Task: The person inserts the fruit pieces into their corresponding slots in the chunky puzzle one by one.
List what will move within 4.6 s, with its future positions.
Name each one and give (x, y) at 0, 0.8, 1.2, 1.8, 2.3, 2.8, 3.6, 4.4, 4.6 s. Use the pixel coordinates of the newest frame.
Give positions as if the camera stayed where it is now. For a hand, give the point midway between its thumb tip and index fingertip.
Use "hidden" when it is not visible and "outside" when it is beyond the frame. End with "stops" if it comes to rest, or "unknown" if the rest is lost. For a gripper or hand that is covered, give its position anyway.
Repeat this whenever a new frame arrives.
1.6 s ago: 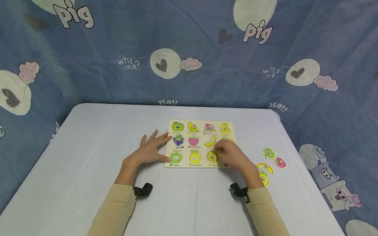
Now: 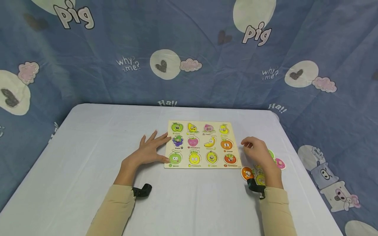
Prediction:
green melon puzzle piece: (271, 155) hidden hidden (267, 155) (267, 155) (262, 153) (255, 152) (250, 149) (248, 149)
right hand: (236, 145) (253, 148) (258, 150) (261, 153) (260, 154) (257, 152) (250, 150) (245, 149) (243, 148)

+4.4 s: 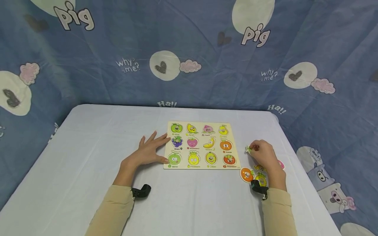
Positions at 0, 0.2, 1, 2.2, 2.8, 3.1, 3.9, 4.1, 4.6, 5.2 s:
green melon puzzle piece: (249, 150) (247, 150) (238, 149) (230, 151) (224, 151) (221, 151) (211, 149) (210, 149) (205, 150) (201, 151)
right hand: (244, 149) (242, 149) (234, 148) (224, 149) (220, 149) (217, 149) (209, 149) (207, 148) (202, 148) (196, 150)

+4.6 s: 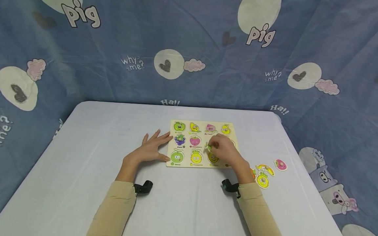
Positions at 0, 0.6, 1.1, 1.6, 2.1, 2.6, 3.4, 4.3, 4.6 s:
green melon puzzle piece: (208, 149) (204, 150) (199, 151) (193, 153) (189, 155) (186, 154) (180, 156) (175, 156) (175, 156)
right hand: (205, 147) (199, 149) (194, 151) (189, 153) (186, 155) (183, 155) (177, 156) (172, 155) (172, 155)

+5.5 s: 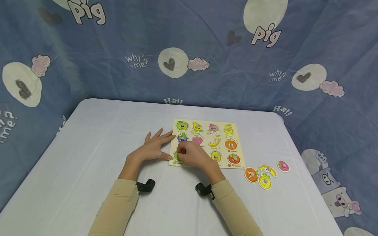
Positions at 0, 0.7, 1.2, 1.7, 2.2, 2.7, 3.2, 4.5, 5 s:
right hand: (173, 155) (176, 154) (181, 152) (186, 150) (193, 146) (204, 143) (214, 140) (228, 139) (236, 140)

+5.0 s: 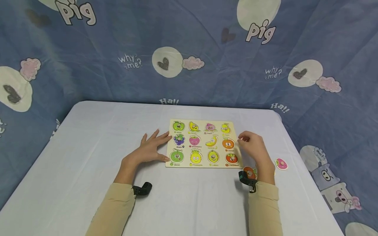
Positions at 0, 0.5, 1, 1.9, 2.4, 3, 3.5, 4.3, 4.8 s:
right hand: (233, 139) (237, 140) (245, 142) (256, 145) (263, 147) (269, 152) (273, 156) (273, 161) (272, 160)

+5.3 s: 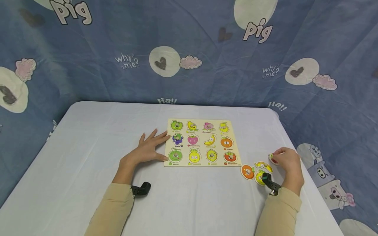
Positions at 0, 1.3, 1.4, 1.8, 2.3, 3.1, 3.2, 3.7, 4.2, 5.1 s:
pink strawberry puzzle piece: (273, 159) (265, 155) (264, 154) (259, 153) (254, 151) (249, 150) (248, 151) (243, 149) (238, 145) (230, 145)
right hand: (267, 157) (258, 152) (257, 152) (252, 151) (247, 150) (242, 148) (242, 148) (237, 147) (231, 144) (224, 144)

